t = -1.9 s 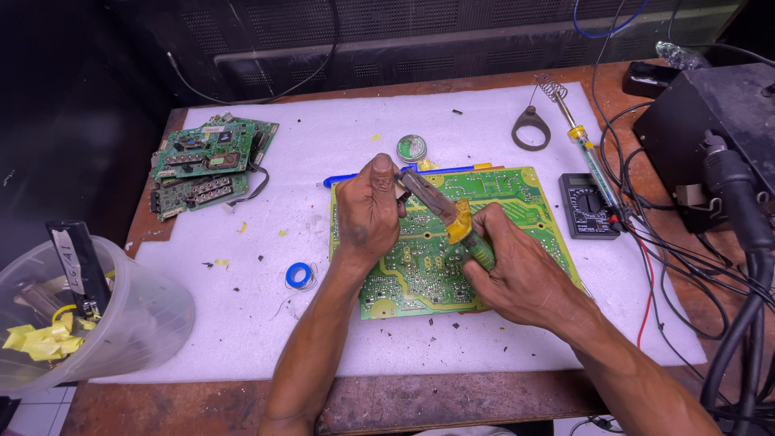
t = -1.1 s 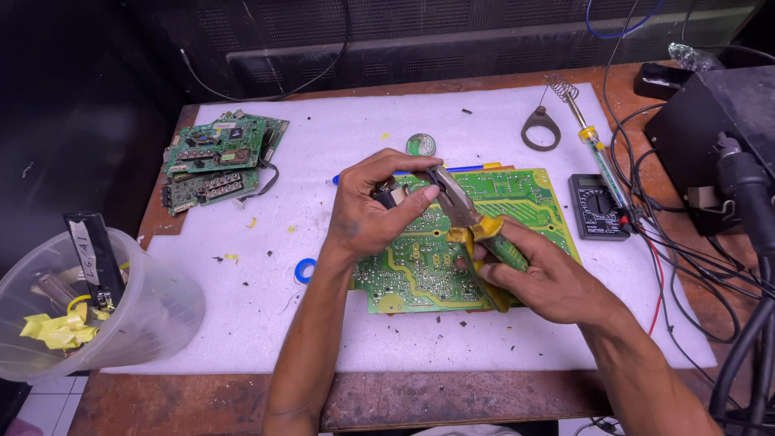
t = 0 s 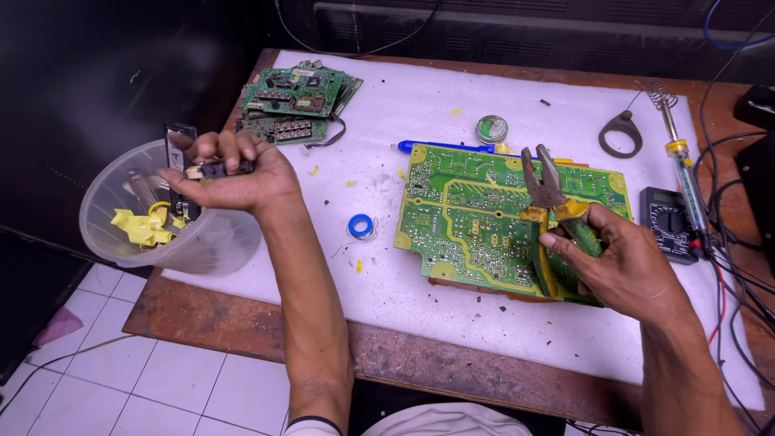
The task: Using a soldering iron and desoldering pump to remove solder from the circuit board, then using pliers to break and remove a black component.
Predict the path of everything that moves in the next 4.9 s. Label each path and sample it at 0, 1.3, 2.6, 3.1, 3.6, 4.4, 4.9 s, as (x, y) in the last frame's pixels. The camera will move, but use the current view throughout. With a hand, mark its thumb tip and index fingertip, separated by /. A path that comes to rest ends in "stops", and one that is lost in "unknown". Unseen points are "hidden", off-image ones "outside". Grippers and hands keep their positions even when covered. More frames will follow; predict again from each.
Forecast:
pliers with green and yellow handles: (552, 211) (584, 204) (595, 221) (580, 217) (578, 219) (563, 227) (574, 225)
small black component with cream coils: (211, 171) (522, 151) (521, 163) (518, 172) (534, 173) (523, 177) (524, 182)
left hand: (163, 175)/(175, 139) (521, 143)/(494, 150) (515, 155)/(530, 150) (547, 163)/(543, 156) (530, 158)/(532, 170) (525, 144)/(526, 187) (515, 149)/(512, 187)
right hand: (546, 240)/(563, 243) (574, 237)/(577, 210) (594, 246)/(592, 237) (572, 252)/(574, 216) (579, 262)/(598, 204) (565, 267)/(552, 218) (580, 254)/(594, 179)

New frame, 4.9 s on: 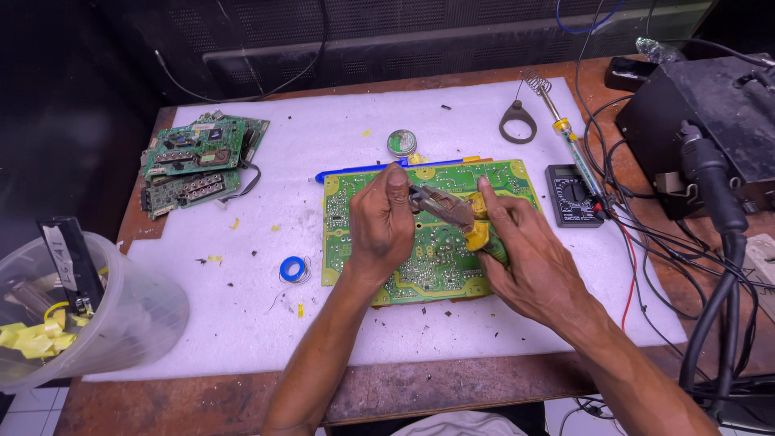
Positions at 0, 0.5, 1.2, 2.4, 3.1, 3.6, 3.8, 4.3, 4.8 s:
pliers with green and yellow handles: (476, 224) (464, 234) (467, 218) (491, 205) (472, 205) (470, 196) (472, 201) (465, 214) (476, 231)
small black component with cream coils: (413, 199) (402, 199) (395, 186) (409, 177) (402, 172) (399, 170) (401, 175) (405, 188) (408, 196)
left hand: (393, 172)/(407, 204) (383, 171)/(398, 206) (376, 148)/(404, 189) (400, 177)/(421, 174) (405, 175)/(405, 154) (403, 173)/(405, 152) (406, 177)/(410, 158) (386, 167)/(401, 189) (406, 179)/(407, 211)
right hand: (488, 250)/(481, 179) (470, 268)/(455, 210) (480, 255)/(470, 221) (488, 234)/(481, 231) (476, 245)/(473, 222) (477, 237)/(476, 212) (484, 241)/(477, 211) (478, 249)/(493, 184) (490, 266)/(479, 198)

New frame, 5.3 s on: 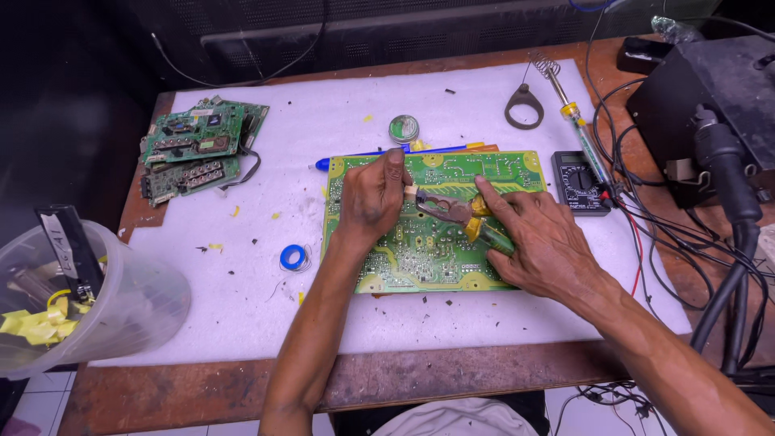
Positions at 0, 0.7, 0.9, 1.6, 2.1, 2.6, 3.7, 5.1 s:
pliers with green and yellow handles: (475, 218) (475, 219) (473, 223) (465, 224) (469, 215) (483, 200) (472, 229) (468, 203)
left hand: (395, 156)/(403, 186) (412, 174)/(406, 190) (422, 177)/(409, 194) (404, 170)/(397, 207) (397, 155)/(401, 198) (399, 153)/(417, 181) (430, 201)/(423, 185) (420, 190)/(411, 176)
right hand: (495, 253)/(482, 186) (492, 252)/(489, 229) (484, 249)/(499, 203) (480, 248)/(475, 211) (480, 241)/(477, 198) (491, 226)/(490, 166) (472, 250)/(482, 208) (489, 246)/(476, 223)

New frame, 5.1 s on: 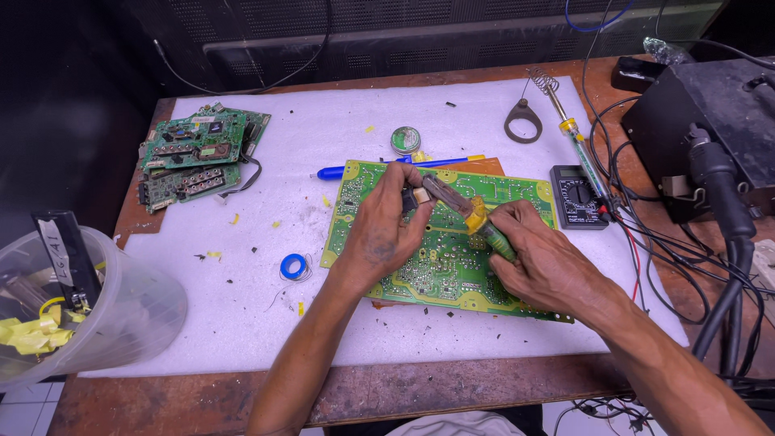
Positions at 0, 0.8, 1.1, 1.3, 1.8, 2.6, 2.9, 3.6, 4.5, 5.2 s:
pliers with green and yellow handles: (475, 214) (473, 220) (479, 219) (475, 221) (494, 224) (503, 163) (497, 159) (507, 164) (467, 167) (465, 212)
small black component with cream coils: (413, 197) (414, 197) (394, 192) (399, 191) (406, 178) (407, 179) (434, 198) hidden (23, 279) (400, 178)
large green circuit board: (444, 237) (444, 237) (444, 237) (444, 237) (444, 237) (451, 237) (453, 235) (452, 241) (434, 254) (447, 251)
small black broken fragment: hidden hidden hidden hidden hidden (444, 221) (450, 223) (408, 225) hidden hidden
left hand: (428, 200)/(420, 187) (406, 158)/(412, 211) (372, 149)/(404, 198) (377, 152)/(412, 195) (407, 179)/(418, 176) (413, 195)/(419, 183) (453, 227)/(462, 183) (423, 232)/(417, 224) (49, 271)/(5, 244) (392, 166)/(400, 164)
right hand: (495, 257)/(482, 234) (490, 262)/(473, 210) (498, 278)/(467, 259) (507, 272)/(483, 218) (532, 248)/(523, 226) (533, 189)/(531, 183) (530, 182)/(521, 169) (535, 185)/(536, 178) (498, 189)/(488, 170) (490, 225)/(490, 212)

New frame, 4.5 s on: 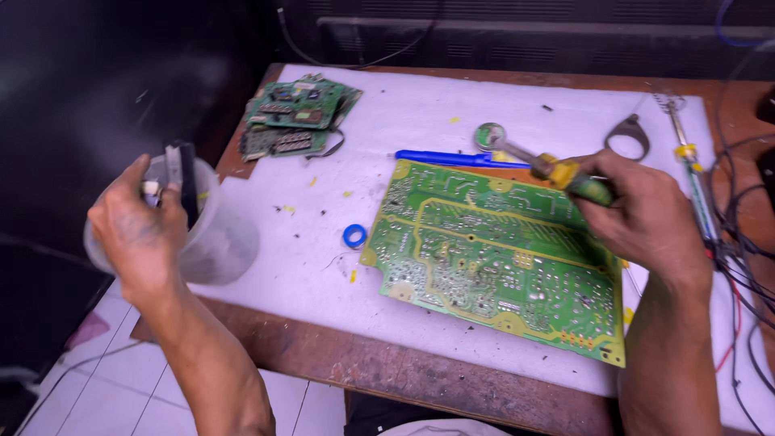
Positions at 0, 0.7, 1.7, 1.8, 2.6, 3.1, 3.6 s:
pliers with green and yellow handles: (556, 171) (542, 217) (540, 247) stops
small black component with cream coils: (150, 190) (481, 169) (520, 186) (521, 185) (525, 183) (519, 183) (520, 188)
left hand: (169, 188)/(144, 158) (476, 155)/(484, 155) (506, 203)/(494, 182) (506, 202)/(494, 180) (504, 190)/(502, 160) (507, 193)/(512, 171) (504, 196)/(528, 176)
right hand: (585, 202)/(578, 179) (566, 238)/(569, 224) (539, 193)/(529, 172) (539, 192)/(531, 172) (539, 196)/(544, 175) (535, 189)/(531, 167) (537, 187)/(532, 179)

